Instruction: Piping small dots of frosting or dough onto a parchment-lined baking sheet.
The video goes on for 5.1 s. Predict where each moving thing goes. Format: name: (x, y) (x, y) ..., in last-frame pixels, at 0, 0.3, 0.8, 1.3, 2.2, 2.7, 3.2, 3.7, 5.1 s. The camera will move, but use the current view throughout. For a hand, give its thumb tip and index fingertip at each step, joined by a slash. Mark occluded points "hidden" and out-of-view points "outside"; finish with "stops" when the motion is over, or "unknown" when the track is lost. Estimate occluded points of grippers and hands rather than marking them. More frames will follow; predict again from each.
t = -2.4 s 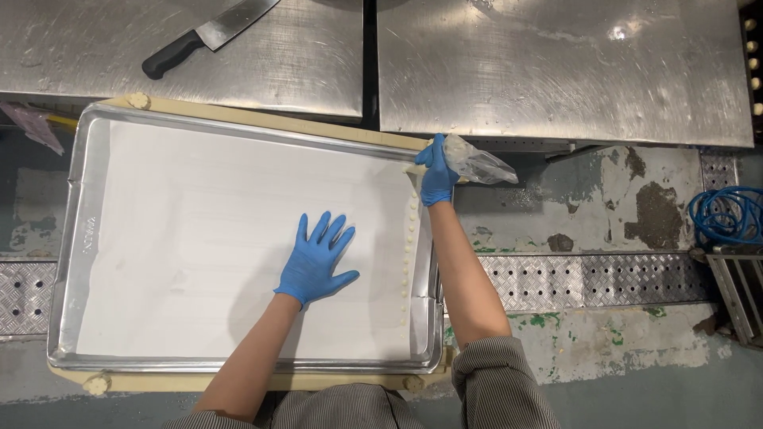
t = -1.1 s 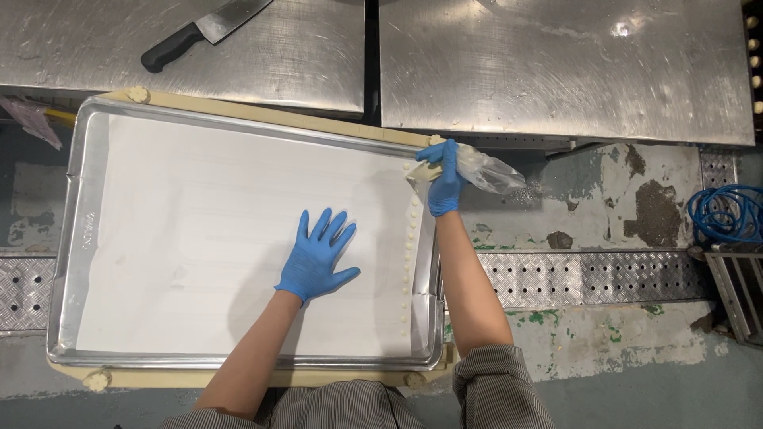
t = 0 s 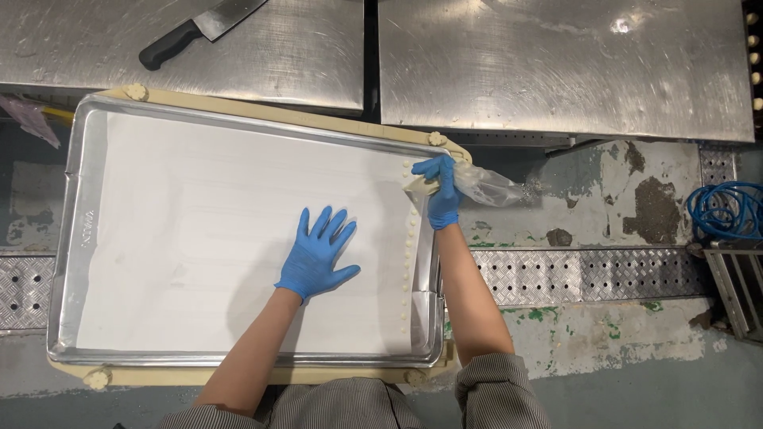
clear plastic piping bag with cream filling: (465, 180) (453, 190) (449, 193) (451, 201) (456, 212) (444, 215) (456, 218) (443, 228) (443, 244)
right hand: (444, 160)/(433, 178) (425, 173)/(423, 190) (423, 178)/(418, 189) (425, 189)/(421, 202) (431, 196)/(429, 214) (418, 203)/(418, 213) (436, 204)/(427, 223) (415, 215)/(419, 230) (417, 227)/(417, 246)

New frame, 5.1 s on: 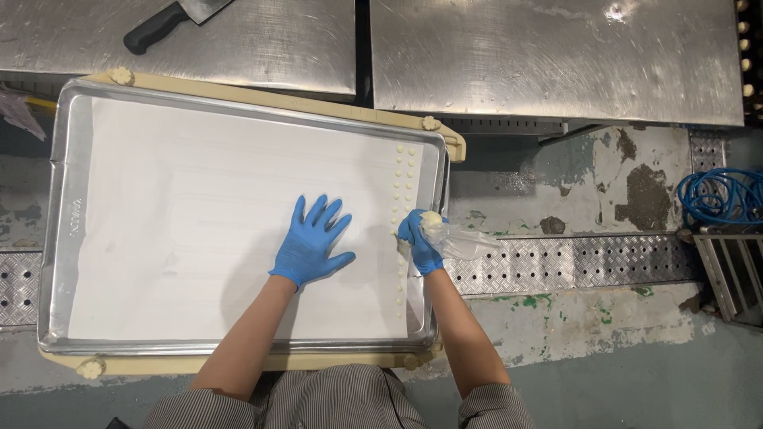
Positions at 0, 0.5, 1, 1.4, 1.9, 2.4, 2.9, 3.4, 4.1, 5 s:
clear plastic piping bag with cream filling: (438, 231) (438, 243) (436, 243) (441, 255) (436, 258) (446, 263) (435, 266) (441, 268) (436, 279) (438, 291)
right hand: (411, 215)/(411, 234) (411, 228)/(414, 246) (409, 228)/(410, 244) (416, 241)/(416, 261) (409, 243)/(410, 256) (425, 250)/(421, 270) (408, 255)/(410, 270) (418, 254)/(411, 271) (407, 268)/(409, 281) (410, 280)/(410, 297)

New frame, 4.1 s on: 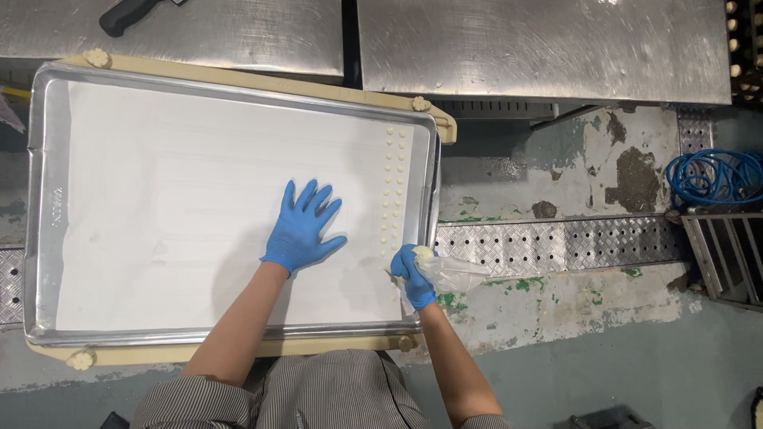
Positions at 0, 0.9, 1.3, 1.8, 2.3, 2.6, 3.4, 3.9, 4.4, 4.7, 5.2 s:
clear plastic piping bag with cream filling: (430, 263) (432, 275) (430, 277) (434, 285) (430, 286) (430, 287) (437, 277) (436, 270) (418, 285) (417, 286) (434, 270)
right hand: (402, 253)/(403, 267) (405, 265)/(405, 282) (403, 266)/(405, 280) (412, 274)/(411, 296) (406, 280)/(403, 294) (404, 281)/(400, 290) (415, 262)/(409, 279) (455, 253)/(441, 258) (421, 263)/(410, 279) (416, 265)/(405, 282) (418, 259)/(411, 279)

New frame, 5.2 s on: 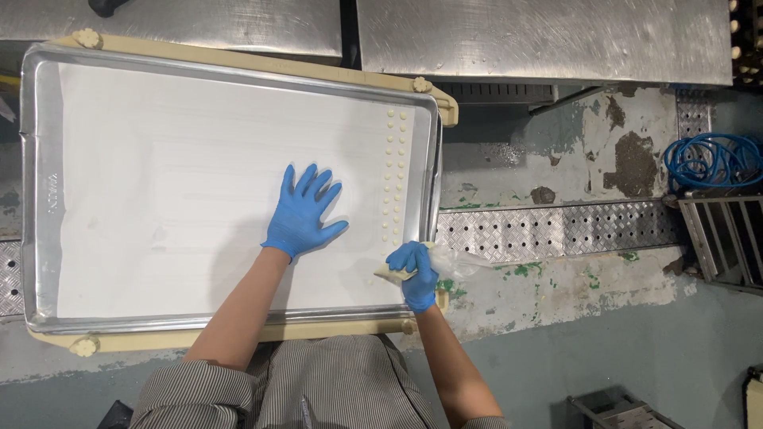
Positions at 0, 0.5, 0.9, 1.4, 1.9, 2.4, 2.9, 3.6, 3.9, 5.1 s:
clear plastic piping bag with cream filling: (434, 260) (420, 262) (435, 250) (416, 248) (432, 235) (417, 237) (428, 222) (427, 220) (425, 208) (423, 196)
right hand: (417, 248)/(410, 269) (392, 250)/(394, 268) (415, 239)/(409, 258) (388, 239)/(390, 255) (410, 225)/(405, 242) (389, 227)/(392, 241) (402, 208)/(401, 226) (401, 206)/(399, 222) (399, 195)/(399, 213) (398, 181)/(397, 196)

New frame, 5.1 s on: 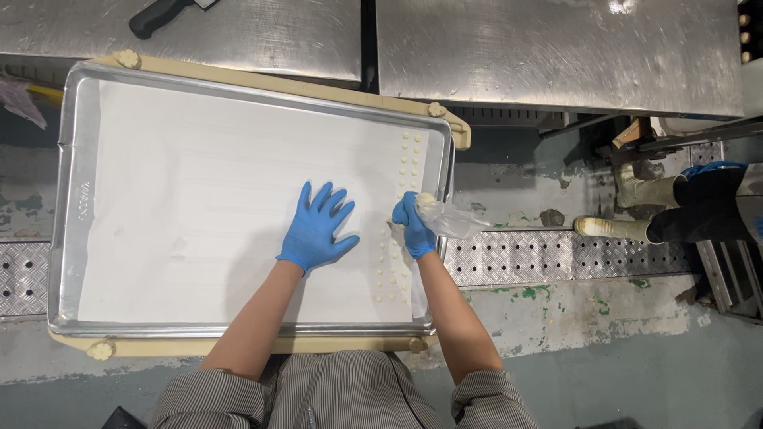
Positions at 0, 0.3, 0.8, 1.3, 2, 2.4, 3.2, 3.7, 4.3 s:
clear plastic piping bag with cream filling: (430, 211) (438, 207) (431, 198) (428, 199) (435, 188) (434, 187) (439, 176) (448, 167) (440, 163)
right hand: (406, 196)/(405, 211) (416, 191)/(411, 208) (403, 185)/(405, 203) (404, 186)/(404, 197) (409, 173)/(407, 190) (408, 174)/(407, 188) (411, 162)/(410, 178) (424, 151)/(416, 169) (413, 147)/(411, 163)

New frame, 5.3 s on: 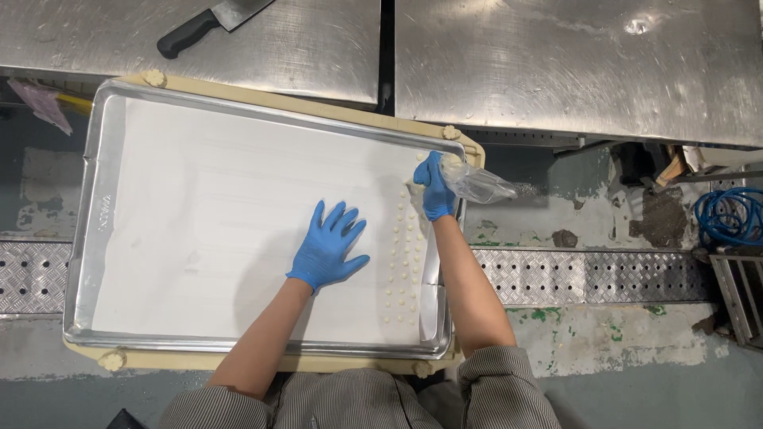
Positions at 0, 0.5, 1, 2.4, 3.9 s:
clear plastic piping bag with cream filling: (458, 176) (462, 160) (458, 163) (462, 143) (448, 140)
right hand: (432, 156)/(427, 173) (437, 141)/(433, 161) (437, 143)/(429, 153) (441, 120)/(431, 144) (422, 119)/(416, 140)

